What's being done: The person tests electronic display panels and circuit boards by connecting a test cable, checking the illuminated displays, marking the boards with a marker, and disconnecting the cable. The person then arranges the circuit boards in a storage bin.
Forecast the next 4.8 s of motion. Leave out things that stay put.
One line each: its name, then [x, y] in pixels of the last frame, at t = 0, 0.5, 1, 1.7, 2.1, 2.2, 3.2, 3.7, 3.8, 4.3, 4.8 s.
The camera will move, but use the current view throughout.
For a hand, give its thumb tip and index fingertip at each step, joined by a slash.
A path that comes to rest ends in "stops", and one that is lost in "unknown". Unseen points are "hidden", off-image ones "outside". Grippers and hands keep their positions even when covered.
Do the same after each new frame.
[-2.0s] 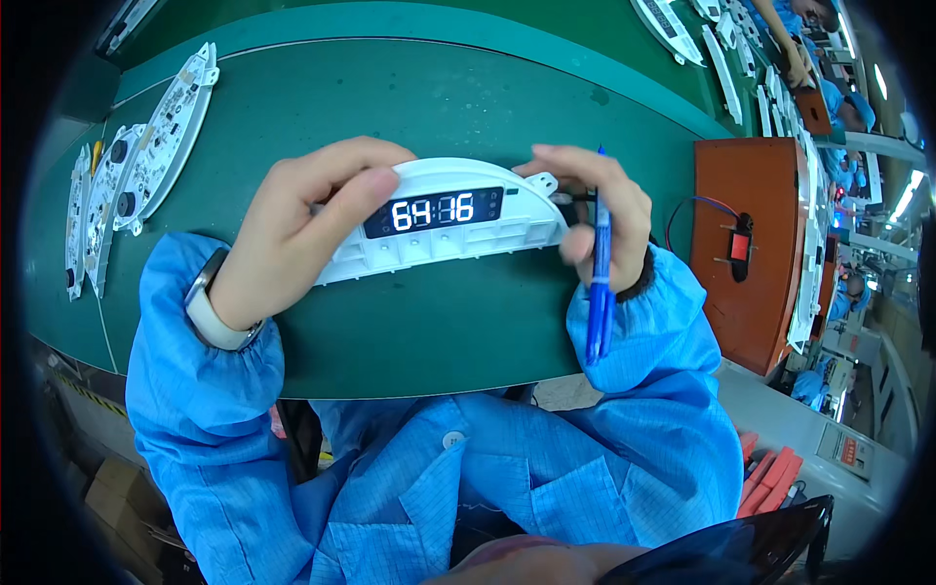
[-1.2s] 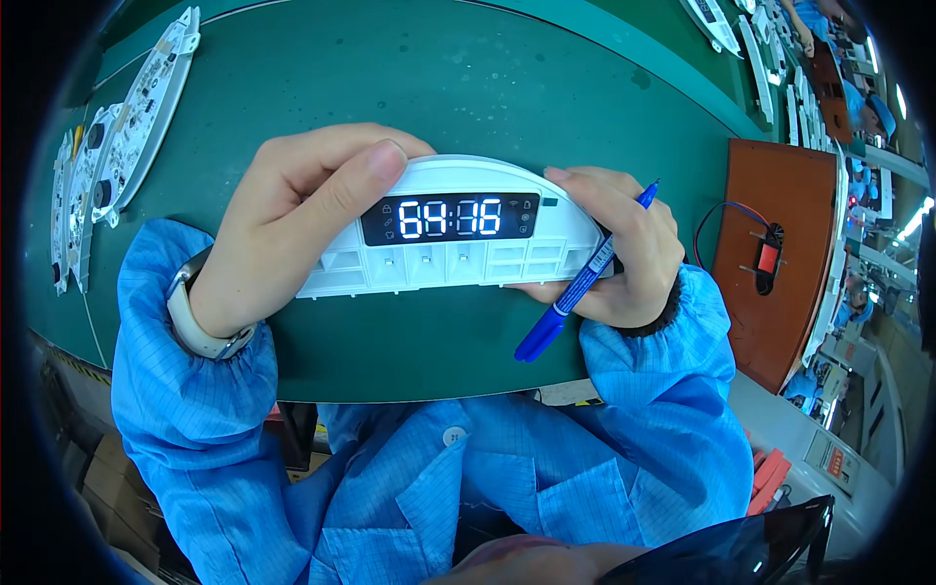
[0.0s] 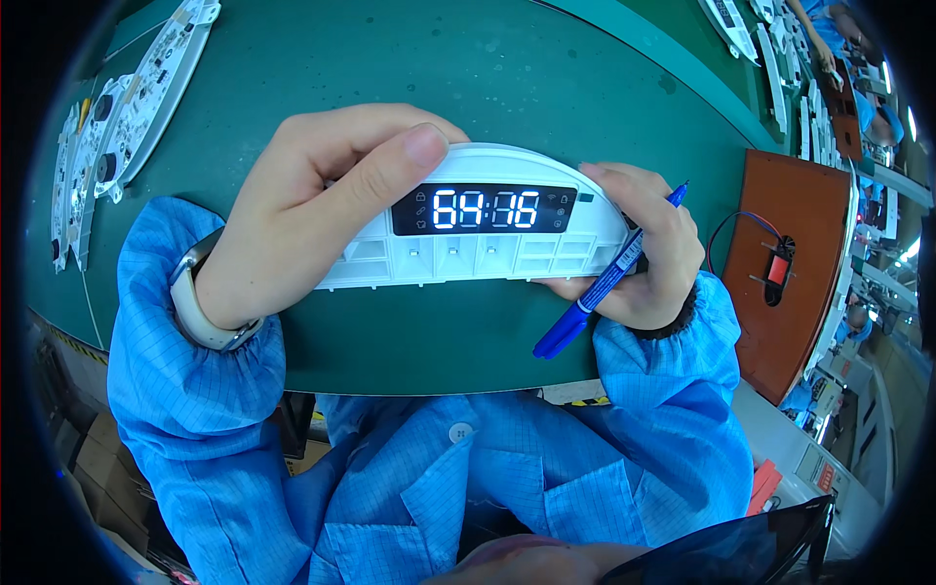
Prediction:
right hand: [535, 275]/[592, 172] [535, 270]/[591, 171] [535, 275]/[593, 176] [536, 271]/[592, 177] [534, 278]/[594, 174] [535, 272]/[593, 177] [534, 269]/[591, 174] [529, 261]/[589, 167] stops

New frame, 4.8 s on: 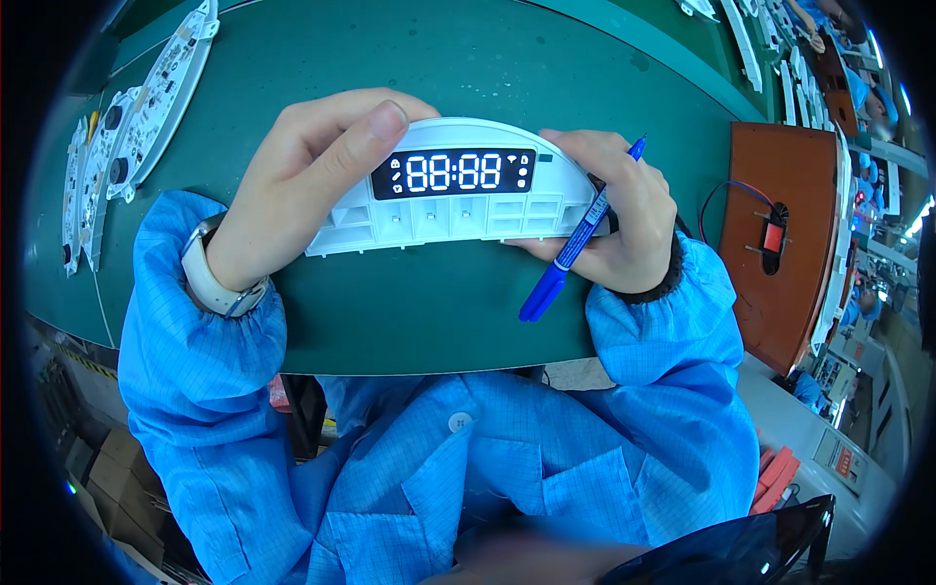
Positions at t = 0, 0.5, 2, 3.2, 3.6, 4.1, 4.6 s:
white curved display panel: [450, 186] [451, 183] [454, 185] [453, 187] [455, 188] [450, 173] [425, 189]
blue marker pen: [581, 235] [580, 234] [620, 244] [619, 249] [618, 247] [601, 210] [576, 223]
black test cable with white connector: hidden hidden hidden hidden hidden [553, 136] [545, 178]
right hand: [511, 234]/[548, 143] [513, 234]/[553, 136] [592, 187]/[581, 144] [576, 191]/[583, 155] [579, 202]/[579, 150] [540, 205]/[576, 141] [541, 199]/[555, 171]

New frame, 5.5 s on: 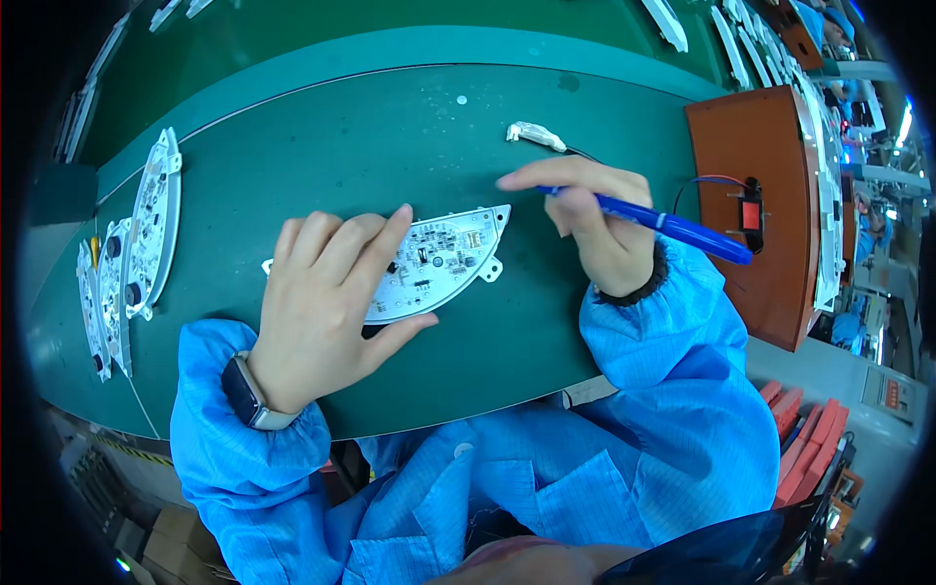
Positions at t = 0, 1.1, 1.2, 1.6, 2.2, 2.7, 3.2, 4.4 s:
white curved display panel: [398, 268] [398, 268] [398, 268] [402, 265] outside outside outside hidden
white curved display panel: [664, 20] [664, 20] [664, 20] [664, 20] [664, 20] outside outside [403, 277]
blue marker pen: [643, 218] [600, 235] [599, 234] [613, 185] [618, 187] [653, 192] [618, 178] [520, 218]
black test cable with white connector: [537, 136] [537, 136] [537, 136] [537, 136] [537, 136] [537, 136] [537, 136] [500, 221]
left hand: [410, 322]/[411, 212] [410, 327]/[413, 215] [411, 327]/[414, 214] [379, 322]/[375, 213] [464, 1]/outside outside outside [396, 314]/[373, 212]
right hand: [556, 197]/[519, 153] [501, 218]/[527, 239] [502, 214]/[532, 237] [538, 148]/[546, 187] [572, 119]/[556, 146] [614, 116]/[598, 126] [597, 92]/[593, 80] [510, 221]/[507, 197]

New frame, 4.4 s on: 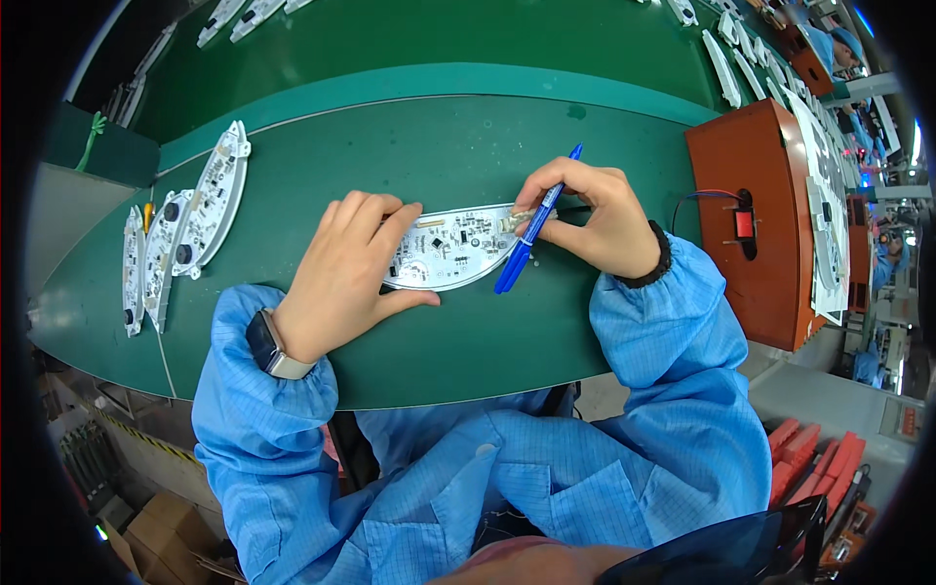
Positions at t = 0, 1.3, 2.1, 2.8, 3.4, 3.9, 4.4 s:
white curved display panel: [439, 249] [452, 257] [452, 251] [457, 265] [455, 268] [461, 268] [463, 268]
blue marker pen: [537, 221] [559, 240] [562, 252] [549, 276] stops
left hand: [427, 300]/[416, 209] [431, 306]/[420, 217] [411, 288]/[418, 211] [389, 220]/[417, 224] stops
right hand: [528, 224]/[526, 202] [527, 236]/[551, 226] [528, 231]/[539, 200] [505, 302]/[502, 203] stops

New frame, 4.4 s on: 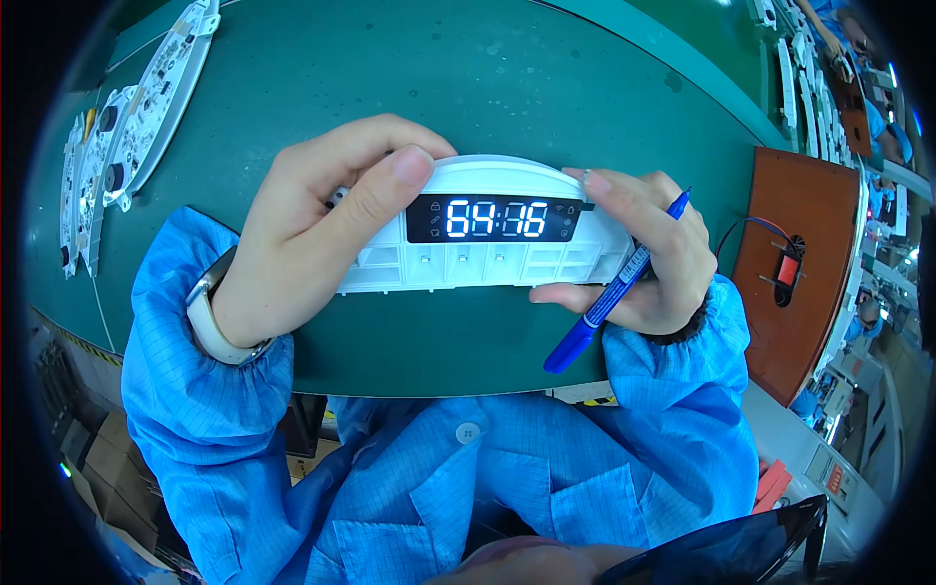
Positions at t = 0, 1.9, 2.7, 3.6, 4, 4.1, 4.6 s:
left hand: [417, 165]/[449, 171] [417, 161]/[445, 170] [420, 161]/[449, 169] [409, 254]/[442, 184] [401, 256]/[446, 185] [405, 246]/[452, 187] [408, 153]/[449, 176]

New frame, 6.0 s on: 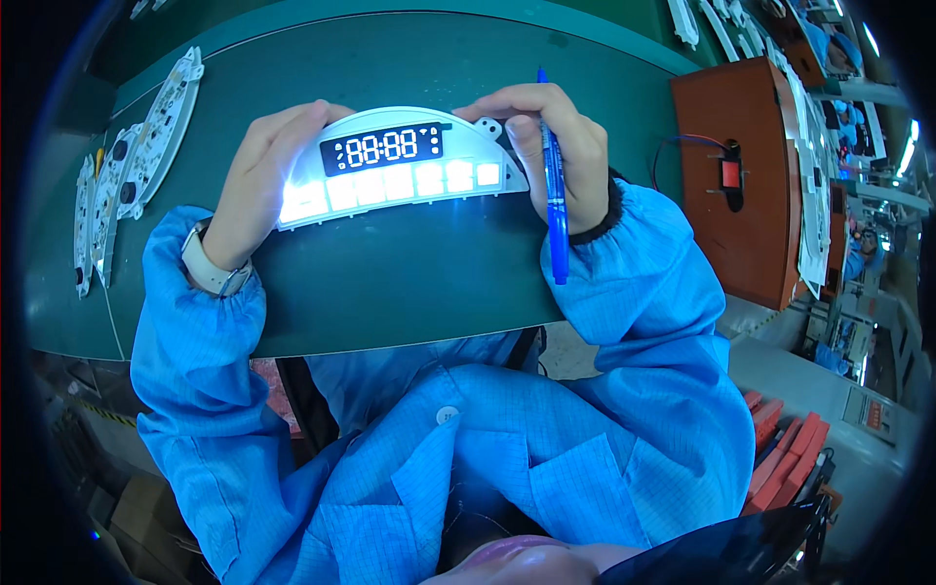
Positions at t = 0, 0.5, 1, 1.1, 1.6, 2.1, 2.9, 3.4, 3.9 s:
white curved display panel: [392, 165] [388, 167] [385, 172] [385, 172] [384, 173] [382, 172] [392, 173] [390, 176] [385, 205]
blue marker pen: [554, 178] [537, 184] [534, 186] [532, 184] [533, 183] [532, 183] [540, 185] [539, 180] [528, 195]
black test cable with white connector: hidden hidden hidden [535, 151] [531, 151] [531, 151] [538, 156] [473, 148] [475, 194]
left hand: [314, 112]/[353, 122] [322, 115]/[360, 128] [329, 124]/[366, 146] [332, 124]/[367, 148] [328, 130]/[367, 151] [327, 128]/[367, 151] [336, 133]/[369, 150] [383, 243]/[370, 140] [390, 267]/[409, 159]
right hand: [514, 121]/[487, 102] [487, 141]/[483, 110] [477, 168]/[488, 117] [478, 168]/[487, 119] [481, 172]/[489, 120] [480, 175]/[489, 121] [486, 179]/[494, 124] [478, 199]/[477, 136] [474, 209]/[498, 179]

